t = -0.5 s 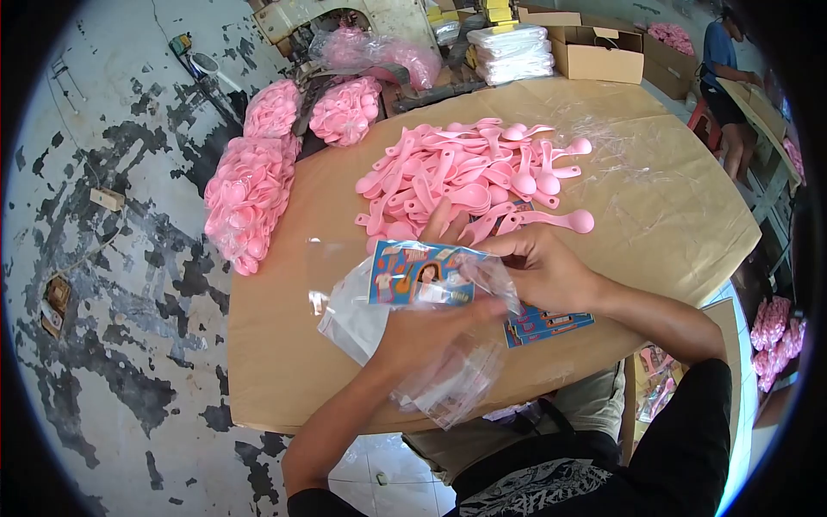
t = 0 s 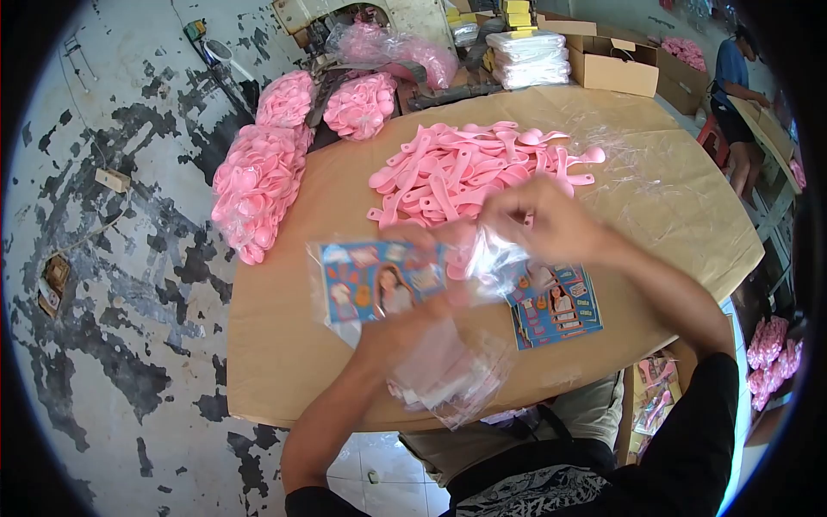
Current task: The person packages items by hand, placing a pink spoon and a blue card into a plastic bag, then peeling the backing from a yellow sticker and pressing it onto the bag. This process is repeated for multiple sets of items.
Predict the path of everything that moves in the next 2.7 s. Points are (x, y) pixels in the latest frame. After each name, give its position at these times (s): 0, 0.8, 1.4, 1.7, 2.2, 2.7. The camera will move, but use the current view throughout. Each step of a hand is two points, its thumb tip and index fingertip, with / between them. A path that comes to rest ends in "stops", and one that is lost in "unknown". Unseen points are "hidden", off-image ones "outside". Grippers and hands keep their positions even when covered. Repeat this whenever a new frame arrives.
clear plastic bag: (413, 275) (330, 241) (532, 222) (522, 262) (546, 281) (528, 286)
blue printed card with yellow back: (382, 280) (318, 246) (538, 242) (534, 289) (550, 310) (536, 314)
pink plastic spoon: hidden (463, 204) (525, 207) (510, 249) (540, 269) (526, 270)
left hand: (458, 284)/(425, 229) (363, 233)/(336, 191) (510, 281)/(457, 191) (552, 274)/(554, 232) (515, 245)/(518, 219) (495, 248)/(504, 230)
right hand: (485, 229)/(492, 235) (489, 193)/(482, 194) (524, 158)/(532, 164) (532, 146)/(512, 112) (544, 212)/(536, 197) (534, 223)/(525, 200)

